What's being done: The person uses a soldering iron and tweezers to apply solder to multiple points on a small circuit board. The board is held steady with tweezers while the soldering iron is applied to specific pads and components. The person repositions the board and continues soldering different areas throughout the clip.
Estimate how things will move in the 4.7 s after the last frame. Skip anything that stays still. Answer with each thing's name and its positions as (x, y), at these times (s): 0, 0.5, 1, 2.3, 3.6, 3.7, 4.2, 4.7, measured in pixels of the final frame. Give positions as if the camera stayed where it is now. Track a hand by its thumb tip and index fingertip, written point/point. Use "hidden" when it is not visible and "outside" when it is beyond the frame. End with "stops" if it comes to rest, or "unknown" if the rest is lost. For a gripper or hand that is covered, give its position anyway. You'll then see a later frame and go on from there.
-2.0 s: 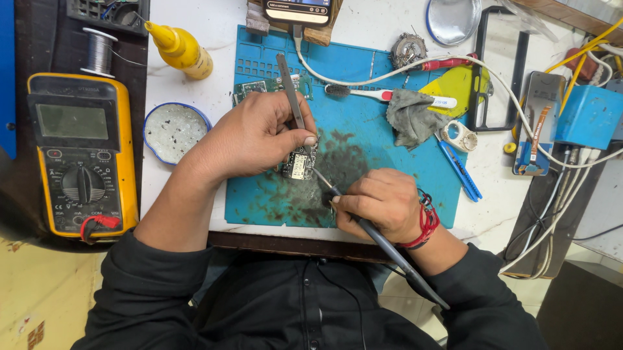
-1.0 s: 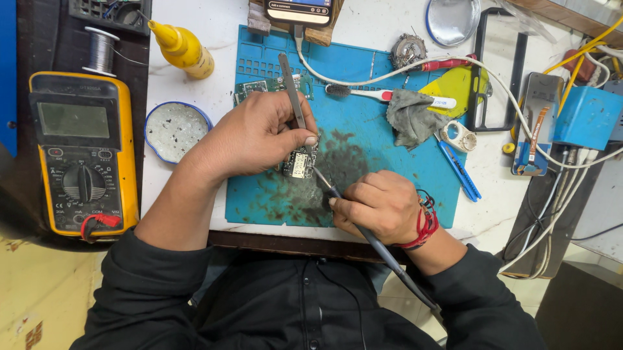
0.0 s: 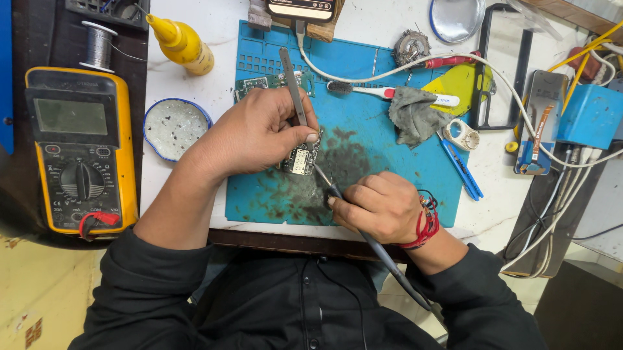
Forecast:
grey soldering iron: (370, 236) (373, 231) (375, 215) (373, 213) (372, 216) (374, 212) (373, 205) (374, 203)
right hand: (335, 203)/(332, 199) (342, 199)/(345, 198) (340, 197)/(347, 190) (338, 195)/(346, 188) (340, 196)/(348, 192) (341, 193)/(350, 189) (340, 190)/(349, 184) (342, 187)/(350, 184)

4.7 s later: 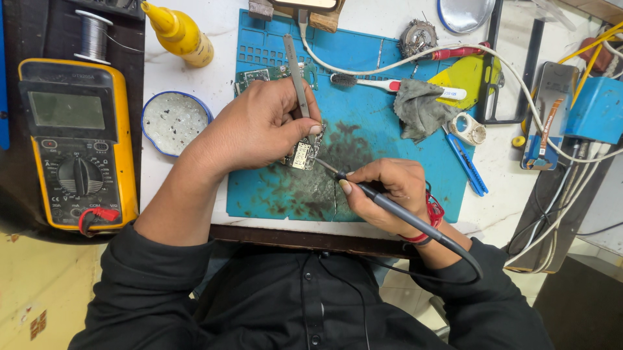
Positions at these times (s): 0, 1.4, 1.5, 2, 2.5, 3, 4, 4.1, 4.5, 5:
grey soldering iron: (378, 199) (389, 191) (366, 170) (334, 119) (314, 190) (371, 202) (377, 211) stops
metal tweezers: (298, 86) (269, 131) (225, 161) (193, 200) (214, 224) (218, 225) (273, 194) stops
small dark circuit board: (304, 151) (302, 149) (302, 149) (302, 149) (297, 163) (309, 169) (313, 153) stops
left hand: (317, 126)/(312, 122) (298, 149)/(291, 139) (278, 170)/(270, 160) (230, 193)/(221, 184) (252, 211)/(241, 199) (250, 207)/(244, 197) (309, 180)/(308, 171) stops
right hand: (345, 183)/(353, 179) (354, 168)/(365, 150) (333, 156)/(346, 130) (293, 102)/(316, 41) (287, 200)/(293, 155) (342, 203)/(350, 161) (345, 192)/(355, 187) stops

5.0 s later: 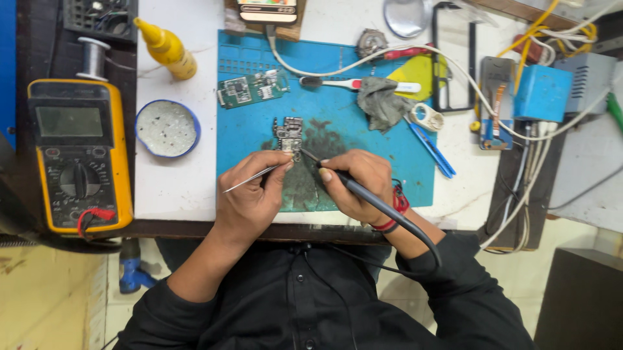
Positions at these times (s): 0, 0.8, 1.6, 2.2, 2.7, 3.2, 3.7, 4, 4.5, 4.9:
grey soldering iron: (352, 188) (333, 195) (370, 174) (357, 171) stops
metal tweezers: (255, 176) (236, 184) (231, 155) (246, 154) stops
small dark circuit board: (289, 137) (287, 161) (290, 143) (288, 138) stops
left hand: (288, 164)/(286, 157) (275, 178)/(274, 167) (272, 152)/(270, 144) (280, 150)/(278, 144) stops
right hand: (322, 172)/(328, 166) (310, 179)/(318, 163) (335, 162)/(337, 160) (328, 160)/(333, 159) stops

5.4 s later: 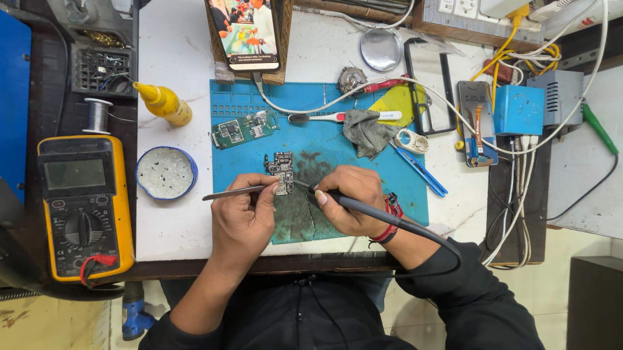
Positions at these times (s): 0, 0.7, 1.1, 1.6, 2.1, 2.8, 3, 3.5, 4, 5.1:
metal tweezers: (239, 192) (229, 190) (232, 167) (239, 163) stops
left hand: (274, 183)/(272, 179) (269, 186)/(266, 180) (271, 174)/(269, 170) stops

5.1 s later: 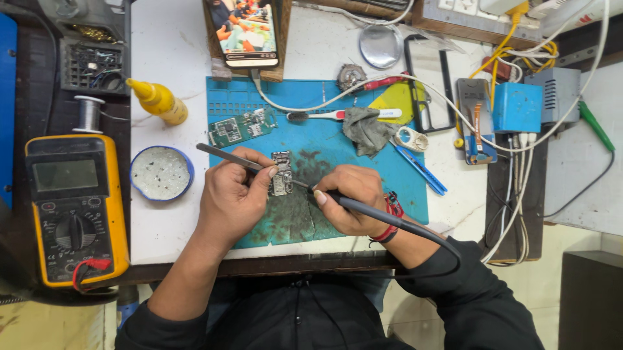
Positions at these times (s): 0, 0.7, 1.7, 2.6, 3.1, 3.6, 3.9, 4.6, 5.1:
grey soldering iron: (347, 202) (356, 183) (364, 196) (352, 195) (351, 195) (350, 195) (350, 196) stops
metal tweezers: (236, 159) (218, 149) (246, 140) (251, 128) stops
small dark circuit board: (280, 173) (250, 171) (280, 175) stops
left hand: (273, 168)/(271, 168) (240, 155)/(239, 155) (268, 164)/(267, 162) (277, 154)/(274, 153) stops
right hand: (319, 192)/(322, 193) (334, 178)/(333, 162) (327, 188)/(326, 182) (317, 186)/(319, 181) (318, 188)/(319, 181) (317, 188)/(318, 182) (317, 190)/(318, 183) (315, 192)/(321, 187) (312, 191)/(318, 185)

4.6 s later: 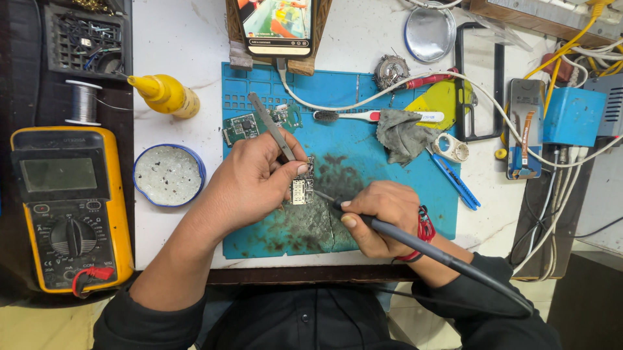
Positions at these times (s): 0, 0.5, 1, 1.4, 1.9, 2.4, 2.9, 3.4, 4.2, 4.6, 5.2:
grey soldering iron: (384, 227) (381, 227) (380, 227) (380, 228) (379, 228) (377, 227) (381, 234) (385, 241) (379, 234) stops
metal tweezers: (275, 133) (275, 133) (275, 134) (275, 133) (276, 133) (277, 133) (277, 131) (294, 130) stops
right hand: (344, 213)/(352, 208) (341, 212)/(349, 207) (339, 212)/(347, 207) (338, 214)/(345, 207) (338, 213)/(346, 208) (340, 215)/(347, 211) (342, 223)/(349, 220) (341, 229)/(350, 226) (340, 222)/(348, 217) stops

